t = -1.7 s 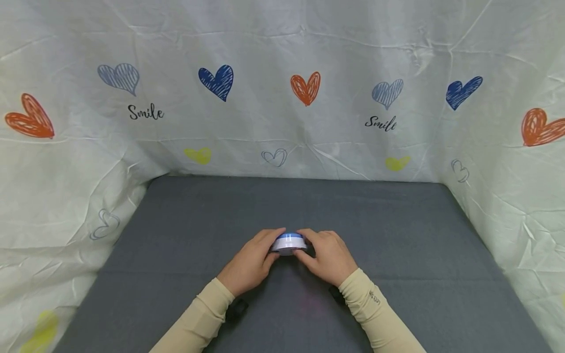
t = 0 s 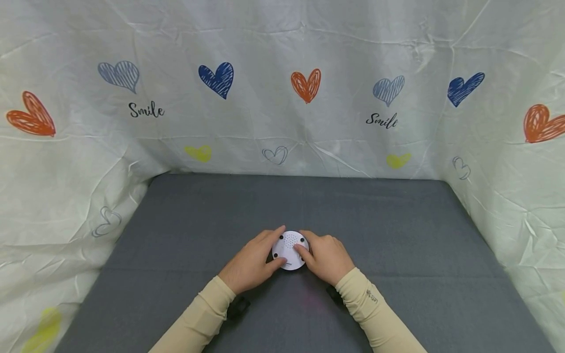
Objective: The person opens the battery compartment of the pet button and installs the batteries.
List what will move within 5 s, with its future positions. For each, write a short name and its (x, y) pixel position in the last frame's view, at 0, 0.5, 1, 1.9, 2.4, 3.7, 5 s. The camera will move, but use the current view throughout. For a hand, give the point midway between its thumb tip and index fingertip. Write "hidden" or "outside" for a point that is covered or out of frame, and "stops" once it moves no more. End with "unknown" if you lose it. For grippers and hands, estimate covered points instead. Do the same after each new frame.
right hand: (280, 238) (280, 237) (272, 245) (274, 254) stops

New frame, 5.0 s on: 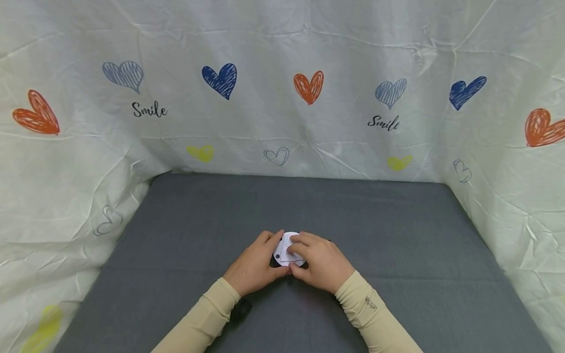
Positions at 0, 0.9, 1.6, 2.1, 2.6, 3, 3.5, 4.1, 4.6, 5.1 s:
white battery cover: (290, 256) (286, 255) (286, 257) (304, 247) (346, 251) (349, 253) hidden hidden hidden (354, 254)
red and black battery: hidden hidden hidden hidden (323, 242) (323, 242) (322, 242) (321, 242) (306, 241) (294, 253)
right hand: (273, 255) (277, 258) (276, 259) (292, 250) (330, 255) (327, 251) (306, 238) (306, 239) (293, 239) (283, 250)

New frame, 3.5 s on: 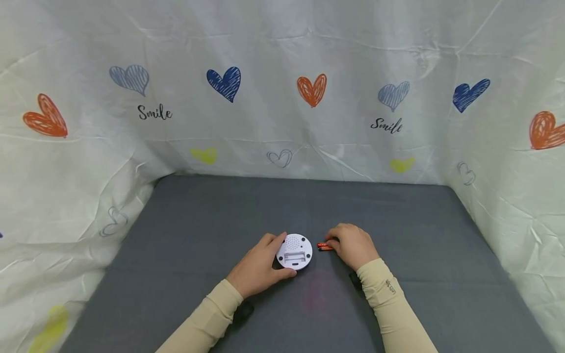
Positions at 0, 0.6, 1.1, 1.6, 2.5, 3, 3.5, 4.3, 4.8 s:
red and black battery: (325, 244) (324, 244) (309, 243) (297, 255) (295, 256) stops
right hand: (308, 240) (309, 240) (296, 241) (285, 251) (286, 246) (289, 242) (288, 243) stops

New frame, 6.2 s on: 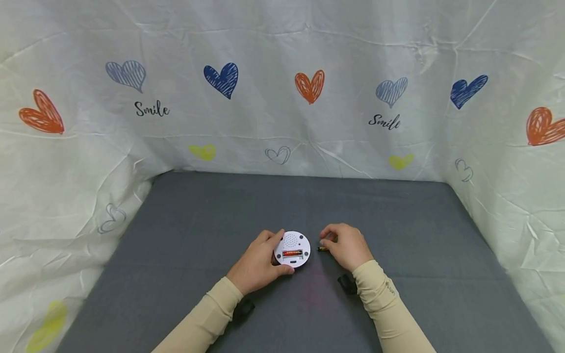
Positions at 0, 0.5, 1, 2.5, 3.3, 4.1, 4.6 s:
red and black battery: (323, 248) (322, 249) (321, 245) (289, 258) (294, 255) stops
right hand: (303, 238) (305, 245) (304, 244) (271, 256) (272, 250) (279, 246) (279, 247)

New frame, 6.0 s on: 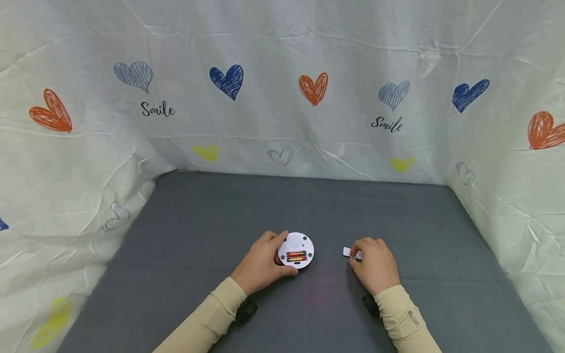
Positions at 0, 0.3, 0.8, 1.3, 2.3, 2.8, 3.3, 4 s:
white battery cover: (351, 253) (351, 253) (349, 254) (339, 253) (298, 257) (292, 257) stops
right hand: (332, 256) (335, 258) (334, 259) (324, 257) (287, 261) (281, 260) stops

